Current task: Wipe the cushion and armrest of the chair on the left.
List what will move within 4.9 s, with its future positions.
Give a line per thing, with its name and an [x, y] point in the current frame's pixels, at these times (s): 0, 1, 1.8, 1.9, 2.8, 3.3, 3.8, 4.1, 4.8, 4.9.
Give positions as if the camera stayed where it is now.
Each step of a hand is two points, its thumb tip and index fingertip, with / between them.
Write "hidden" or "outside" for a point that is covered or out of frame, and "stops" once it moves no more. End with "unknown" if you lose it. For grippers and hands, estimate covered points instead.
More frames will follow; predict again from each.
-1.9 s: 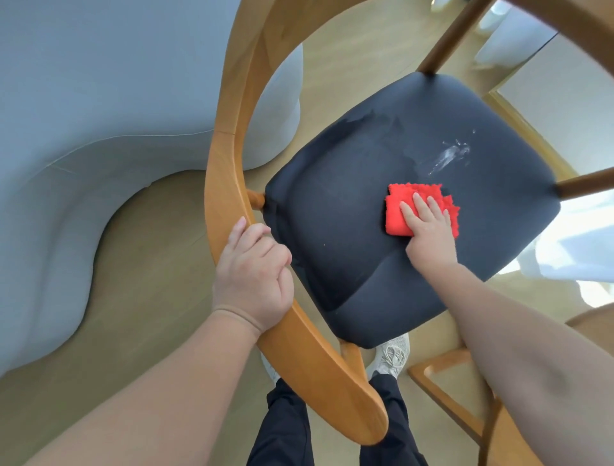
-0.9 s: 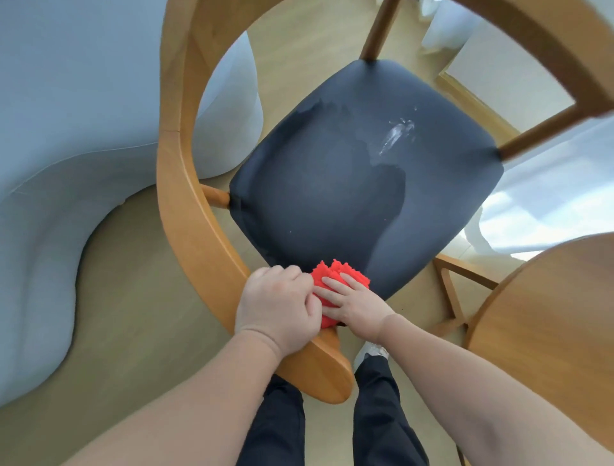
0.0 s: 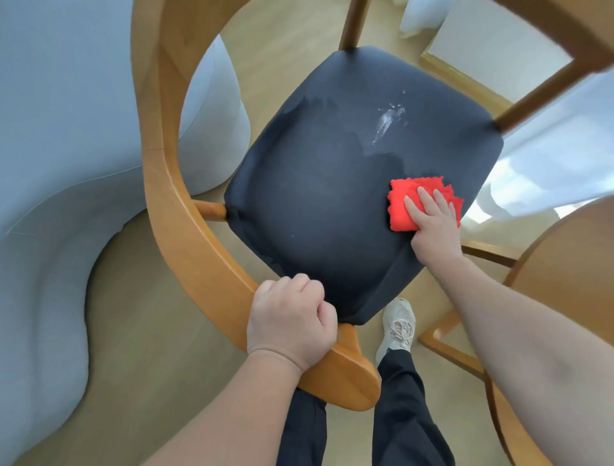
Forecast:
red cleaning cloth: [423, 204] [452, 211] [403, 267] [406, 266] [433, 180] [451, 105] [454, 86] [394, 160] [406, 103] [423, 79]
left hand: [320, 293]/[315, 312] [319, 293]/[313, 310] [322, 293]/[314, 312] [324, 293]/[316, 312] [354, 191]/[365, 189] [328, 191]/[339, 190] [306, 193]/[318, 190] [307, 179]/[318, 181] [308, 176]/[318, 179] [308, 174]/[319, 178]
right hand: [426, 232]/[407, 200] [459, 242]/[455, 209] [407, 299]/[399, 263] [411, 295]/[402, 261] [421, 200]/[414, 181] [458, 119]/[455, 103] [454, 95]/[457, 90] [381, 178]/[379, 161] [401, 113]/[384, 110] [417, 84]/[406, 76]

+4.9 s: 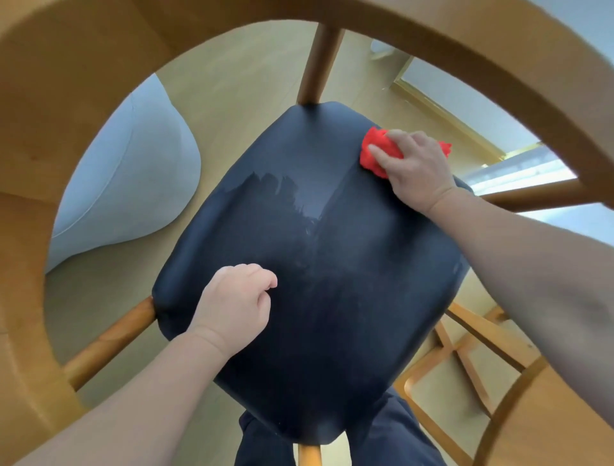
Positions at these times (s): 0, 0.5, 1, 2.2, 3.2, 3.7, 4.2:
red cleaning cloth: [395, 153] [377, 148] [298, 210] [256, 166] [358, 106] [351, 133] [254, 314]
left hand: [254, 294]/[269, 291] [244, 293]/[261, 289] [234, 289]/[250, 288] [202, 281]/[221, 278] [201, 271]/[219, 271] [181, 279]/[206, 279] [125, 335]/[157, 337]
right hand: [389, 159]/[376, 147] [368, 161]/[364, 142] [300, 234]/[273, 217] [251, 188]/[231, 172] [362, 122]/[348, 110] [348, 154]/[335, 137] [256, 333]/[233, 330]

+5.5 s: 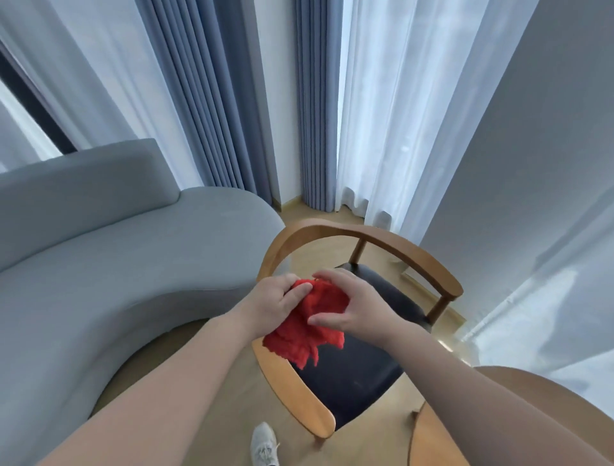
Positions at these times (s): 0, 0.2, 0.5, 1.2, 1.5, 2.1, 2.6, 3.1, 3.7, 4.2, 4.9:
red cleaning cloth: [305, 322] [302, 349] [311, 381] [304, 406] [292, 407] [275, 385] [260, 353] [253, 328] [255, 304] [263, 277] [264, 265]
left hand: [309, 283]/[304, 298] [312, 306]/[306, 316] [301, 372]/[298, 358] [279, 401]/[282, 390] [261, 403]/[269, 395] [235, 398]/[245, 393] [216, 385]/[227, 380] [214, 368]/[224, 365] [205, 351]/[214, 349] [204, 340]/[213, 337] [237, 311]/[244, 310]
right hand: [307, 320]/[309, 273] [311, 338]/[306, 311] [336, 353]/[319, 345] [312, 382]/[318, 363] [289, 406]/[305, 371] [267, 384]/[292, 356] [252, 350]/[280, 331] [244, 325]/[273, 310] [248, 302]/[272, 293] [256, 278]/[281, 272] [269, 269]/[276, 250]

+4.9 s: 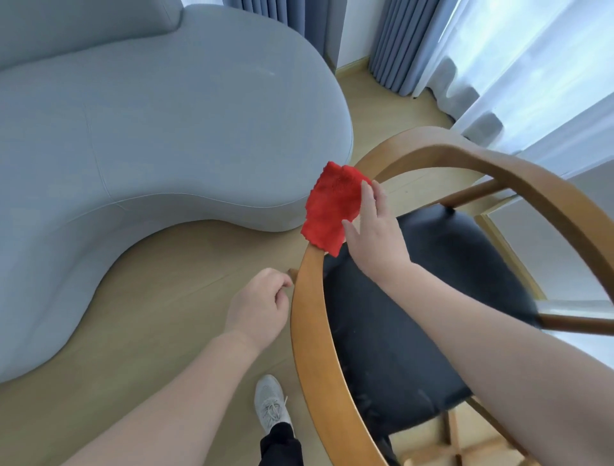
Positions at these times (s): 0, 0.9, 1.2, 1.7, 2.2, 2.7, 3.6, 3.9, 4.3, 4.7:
red cleaning cloth: [336, 207] [365, 171] [374, 163] [385, 155] [411, 148] [455, 154] [531, 182] [556, 196] [577, 218] [602, 250]
left hand: [278, 288]/[290, 287] [323, 221]/[322, 218] [324, 217]/[317, 210] [344, 235]/[339, 203] [344, 235]/[345, 200] [344, 237]/[345, 200] [339, 252]/[350, 226] [342, 257]/[356, 238] [381, 301]/[399, 287] [387, 326]/[407, 312]
right hand: [343, 217]/[364, 181] [346, 164]/[356, 163] [359, 151]/[362, 151] [378, 139]/[375, 138] [433, 122]/[420, 122] [475, 134]/[459, 138] [504, 188]/[536, 157] [523, 205]/[559, 173] [545, 227]/[580, 195] [572, 250]/[608, 224]

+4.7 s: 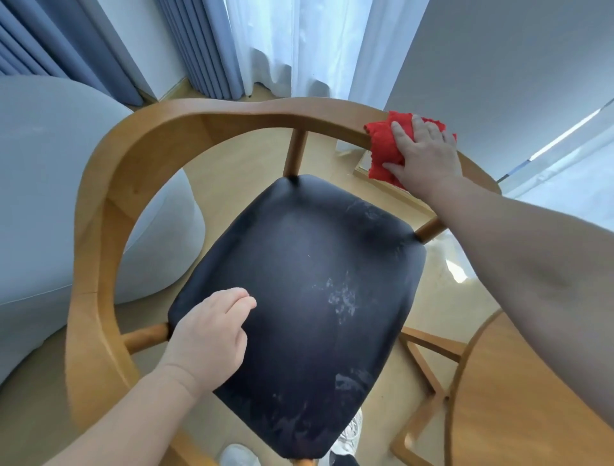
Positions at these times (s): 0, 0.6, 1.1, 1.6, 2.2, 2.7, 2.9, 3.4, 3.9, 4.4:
red cleaning cloth: [405, 147] [452, 181] [456, 202] [256, 181] [192, 148] [125, 219] [147, 170] [213, 129] [144, 197] [118, 281]
left hand: [231, 341]/[246, 312] [233, 350]/[251, 324] [192, 342]/[209, 318] [126, 310]/[101, 265] [120, 313]/[105, 267] [110, 324]/[110, 304] [108, 320]/[114, 301] [116, 322]/[117, 303] [105, 320]/[109, 301] [85, 325]/[78, 291]
right hand: [384, 161]/[396, 122] [440, 198]/[466, 157] [458, 206]/[468, 210] [256, 169]/[261, 142] [177, 177]/[209, 124] [131, 247]/[126, 189] [151, 198]/[161, 142] [199, 155]/[234, 114] [145, 227]/[150, 169] [137, 305]/[107, 252]

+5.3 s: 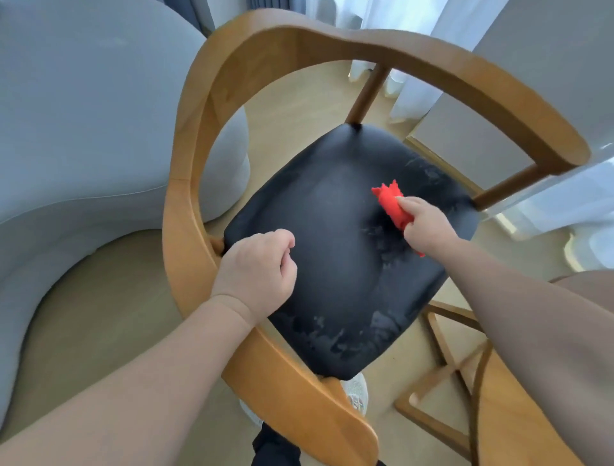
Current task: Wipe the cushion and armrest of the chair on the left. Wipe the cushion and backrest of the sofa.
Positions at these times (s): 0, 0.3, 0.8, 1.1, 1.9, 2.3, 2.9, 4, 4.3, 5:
red cleaning cloth: [395, 209] [383, 249] [367, 332] [461, 239] hidden hidden hidden outside outside [153, 86]
left hand: [288, 253]/[292, 249] [289, 261]/[295, 250] [270, 276]/[279, 259] [316, 301]/[309, 96] unknown
right hand: [412, 228]/[391, 205] [390, 272]/[371, 250] [395, 338]/[358, 310] [551, 205]/[490, 134] unknown

